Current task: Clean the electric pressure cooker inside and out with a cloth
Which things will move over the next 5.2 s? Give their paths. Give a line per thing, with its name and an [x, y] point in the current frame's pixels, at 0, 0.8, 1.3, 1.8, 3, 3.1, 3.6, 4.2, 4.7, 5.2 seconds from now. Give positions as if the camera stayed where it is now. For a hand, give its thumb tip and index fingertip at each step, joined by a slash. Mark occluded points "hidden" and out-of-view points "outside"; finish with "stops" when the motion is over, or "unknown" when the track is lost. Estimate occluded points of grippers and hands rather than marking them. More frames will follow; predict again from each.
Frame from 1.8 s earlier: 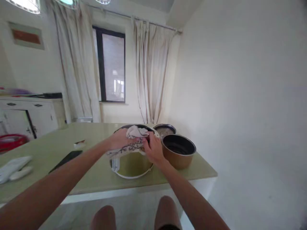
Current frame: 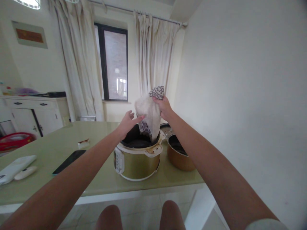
patterned beige cloth: [150, 115] [136, 131] [139, 147] [152, 142] [130, 134] [133, 133] [155, 137] [137, 134] [153, 135] [155, 135]
left hand: [144, 116]/[137, 111] [136, 114]/[132, 109] [129, 129]/[127, 127] [124, 134]/[127, 131] [122, 133]/[128, 128] [122, 133]/[128, 129] [122, 131]/[127, 128] [121, 130]/[122, 127] [122, 129]/[124, 129] [123, 130]/[126, 129]
right hand: [151, 96]/[153, 93] [146, 122]/[145, 118] [136, 155]/[136, 142] [143, 136]/[153, 141] [135, 129]/[128, 126] [138, 129]/[133, 126] [151, 132]/[159, 132] [132, 126]/[127, 126] [153, 134]/[152, 126] [154, 134]/[154, 128]

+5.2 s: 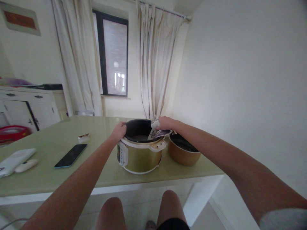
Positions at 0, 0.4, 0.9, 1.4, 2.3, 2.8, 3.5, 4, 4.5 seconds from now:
patterned beige cloth: [157, 131] [140, 126] [151, 128] [154, 139] [134, 138] [133, 135] [135, 126] [142, 135] [132, 134]
left hand: [126, 125]/[128, 124] [125, 121]/[127, 124] [124, 123]/[127, 125] [124, 125]/[126, 124] [125, 126]/[129, 127] [117, 121]/[128, 125] [121, 126]/[127, 124] [119, 126]/[125, 127] [124, 124]/[126, 127]
right hand: [156, 130]/[156, 124] [139, 120]/[134, 117] [151, 124]/[150, 120] [148, 134]/[152, 126] [121, 139]/[129, 131] [127, 141]/[131, 132] [130, 117]/[134, 113] [146, 141]/[146, 137] [127, 138]/[130, 135]

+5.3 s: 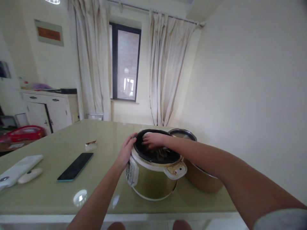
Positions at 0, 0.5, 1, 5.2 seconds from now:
patterned beige cloth: [157, 151] [158, 154] [159, 158] [161, 160]

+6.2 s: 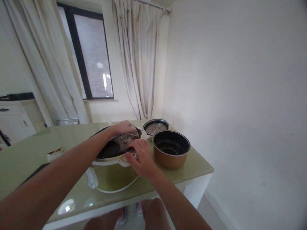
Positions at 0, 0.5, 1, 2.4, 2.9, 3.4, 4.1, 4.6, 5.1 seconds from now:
patterned beige cloth: [127, 139] [111, 151] [111, 139] [122, 148] [71, 134] [56, 188] [50, 182] stops
copper-colored inner pot: [171, 149] [171, 149] [171, 149] [171, 149] [171, 149] [172, 150] [167, 130] [112, 123] [111, 140]
left hand: [135, 131]/[131, 133] [102, 153]/[111, 154] [116, 132]/[117, 127] [141, 137]/[139, 140] [76, 120]/[69, 118] [83, 147]/[83, 149] [104, 127]/[110, 130] [91, 127]/[93, 123] unknown
right hand: [125, 153]/[127, 150] [127, 152]/[127, 151] [127, 153]/[127, 150] [125, 153]/[128, 152] [125, 155]/[127, 152] [160, 158]/[163, 152] [172, 125]/[178, 128] [124, 128]/[127, 125] [123, 146]/[125, 143]

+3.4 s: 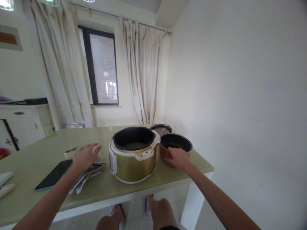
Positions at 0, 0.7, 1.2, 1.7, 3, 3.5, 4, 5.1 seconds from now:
patterned beige cloth: [88, 173] [84, 168] stops
copper-colored inner pot: [176, 149] [174, 129] [133, 122] [132, 135] [133, 138] stops
pressure cooker lid: [161, 130] [161, 130] [161, 130] [161, 130] hidden [184, 120] [158, 116] [137, 130]
left hand: [102, 145]/[100, 147] [120, 128]/[123, 131] [112, 127]/[110, 124] unknown
right hand: [166, 156]/[168, 151] [178, 125]/[182, 128] [139, 127]/[142, 125] [138, 142]/[139, 140] unknown

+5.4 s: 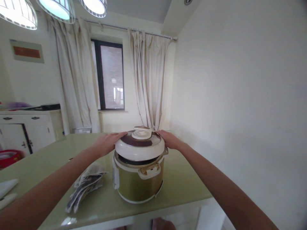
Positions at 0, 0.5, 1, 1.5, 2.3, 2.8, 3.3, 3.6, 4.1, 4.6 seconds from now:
pressure cooker lid: [140, 144] [140, 147] [142, 147] [138, 149] [139, 151] [137, 150] stops
left hand: [117, 143]/[127, 133] [130, 142]/[134, 136] [135, 157]/[143, 148] [136, 151]/[138, 144] [130, 159]/[134, 146] [113, 158]/[114, 148] stops
right hand: [160, 141]/[153, 134] [150, 133]/[147, 125] [137, 133]/[137, 128] [134, 132]/[138, 126] [133, 134]/[139, 128] [132, 135]/[133, 134] [132, 131]/[130, 137] [132, 128]/[135, 131] [132, 128]/[134, 133] [131, 132]/[133, 134]

